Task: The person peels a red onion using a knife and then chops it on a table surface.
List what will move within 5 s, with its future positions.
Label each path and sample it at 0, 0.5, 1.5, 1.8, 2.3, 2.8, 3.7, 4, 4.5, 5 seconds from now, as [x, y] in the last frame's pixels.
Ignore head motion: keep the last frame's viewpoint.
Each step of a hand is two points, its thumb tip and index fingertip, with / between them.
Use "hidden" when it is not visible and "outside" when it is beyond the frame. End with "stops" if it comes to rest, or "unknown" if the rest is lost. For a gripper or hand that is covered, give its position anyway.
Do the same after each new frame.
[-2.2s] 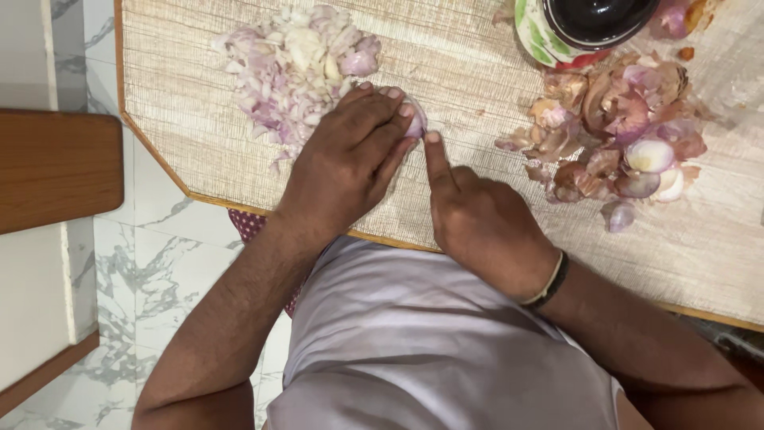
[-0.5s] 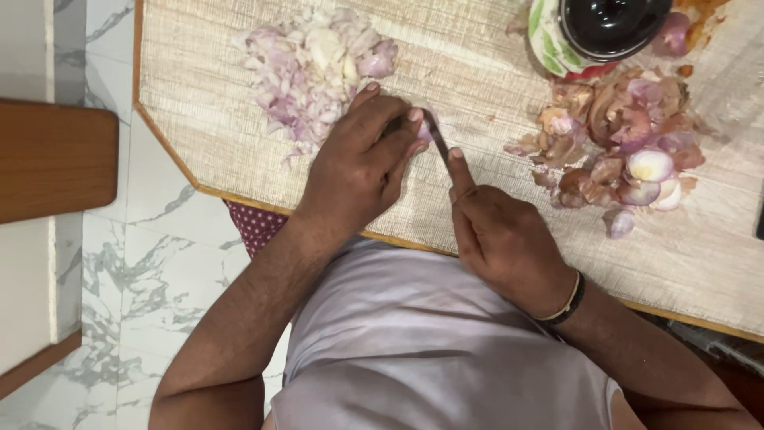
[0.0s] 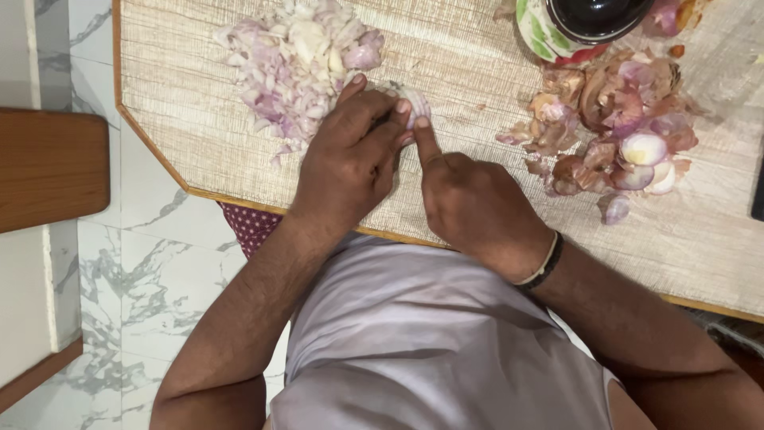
small knife with orange handle: [423, 131] [440, 159] [423, 130] [431, 150] [458, 159] [427, 145] [446, 164] [428, 144] [425, 150] [422, 148]
peeled red onion piece: [407, 110] [405, 118] [407, 111] [399, 113] [393, 115] [387, 118] [379, 122] hidden hidden hidden
left hand: [411, 130]/[414, 110] [412, 133]/[409, 116] [410, 134]/[408, 113] [405, 130]/[401, 112] [405, 141]/[390, 111] [401, 137]/[398, 123] [401, 130]/[397, 125] [399, 134]/[399, 124] [392, 130]/[389, 116] [394, 139]/[389, 129]
right hand: [435, 181]/[422, 124] [442, 205]/[437, 149] [436, 182]/[425, 123] [445, 200]/[432, 145] [463, 196]/[456, 150] [440, 187]/[425, 142] [456, 207]/[442, 163] [440, 186]/[425, 144] [437, 196]/[422, 140] [437, 193]/[420, 146]

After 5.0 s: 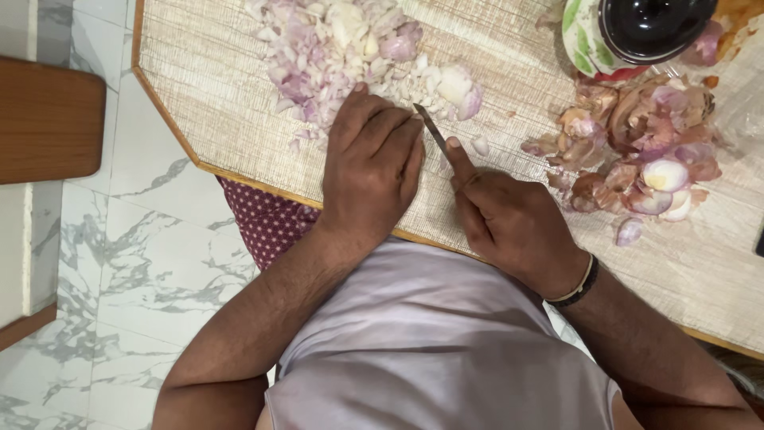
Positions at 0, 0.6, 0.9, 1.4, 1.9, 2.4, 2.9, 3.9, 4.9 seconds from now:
small knife with orange handle: [448, 148] [449, 165] [531, 182] [487, 173] [481, 164] [525, 133] [456, 115] [449, 107] [461, 133]
pile of chopped onion: [339, 54] [339, 54] [339, 54] [339, 54] [339, 54] [358, 60] [339, 85] [327, 67] [334, 72]
left hand: [421, 136]/[418, 126] [415, 130]/[414, 121] [463, 159]/[469, 137] [457, 147]/[448, 146] [458, 148]/[453, 137] [429, 123]/[435, 96] [299, 65]/[294, 41] [398, 76]/[404, 69] [401, 37]/[400, 39]
right hand: [458, 195]/[447, 145] [454, 213]/[449, 164] [530, 215]/[536, 176] [492, 211]/[492, 161] [483, 206]/[478, 161] [518, 175]/[528, 124] [458, 155]/[458, 102] [465, 149]/[451, 104] [472, 178]/[461, 129]

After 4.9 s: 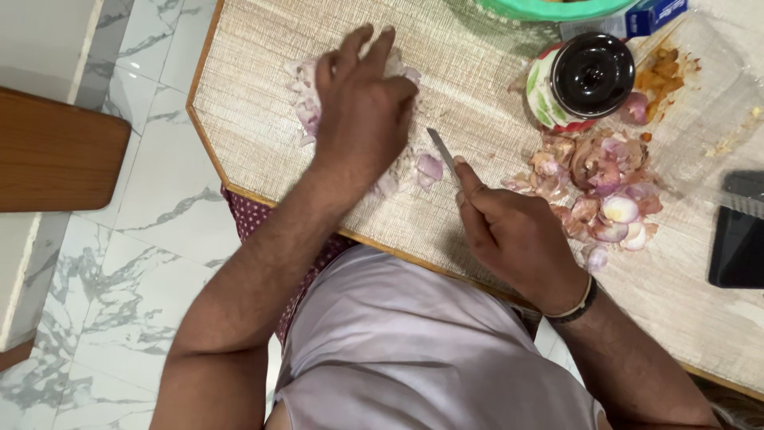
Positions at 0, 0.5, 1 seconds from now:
small knife with orange handle: [452, 167] [458, 167] [448, 135]
left hand: [406, 99]/[405, 100] [394, 117]/[400, 135] [256, 83]/[271, 76]
right hand: [461, 203]/[452, 164] [477, 201]/[464, 170] [448, 161]/[451, 121]

